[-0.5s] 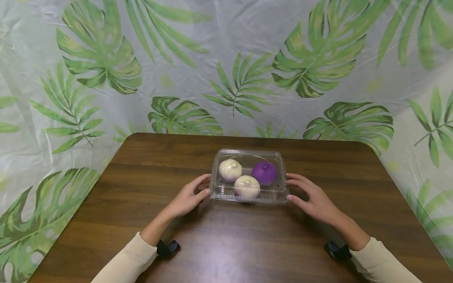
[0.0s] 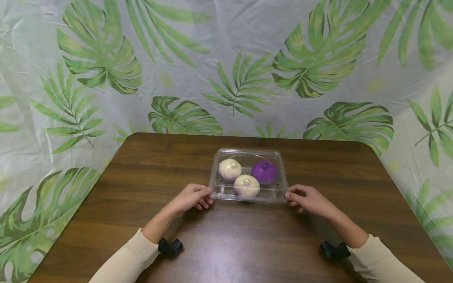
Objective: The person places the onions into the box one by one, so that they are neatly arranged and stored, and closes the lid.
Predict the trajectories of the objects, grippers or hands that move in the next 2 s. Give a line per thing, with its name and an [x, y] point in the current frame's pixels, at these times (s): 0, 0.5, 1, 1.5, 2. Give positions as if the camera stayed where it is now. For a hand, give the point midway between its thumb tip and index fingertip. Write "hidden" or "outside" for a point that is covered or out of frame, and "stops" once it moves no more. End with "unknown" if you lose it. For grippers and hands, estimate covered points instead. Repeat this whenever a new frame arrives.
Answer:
right hand: [287, 193] [283, 202] [284, 203] [283, 200] [283, 196]

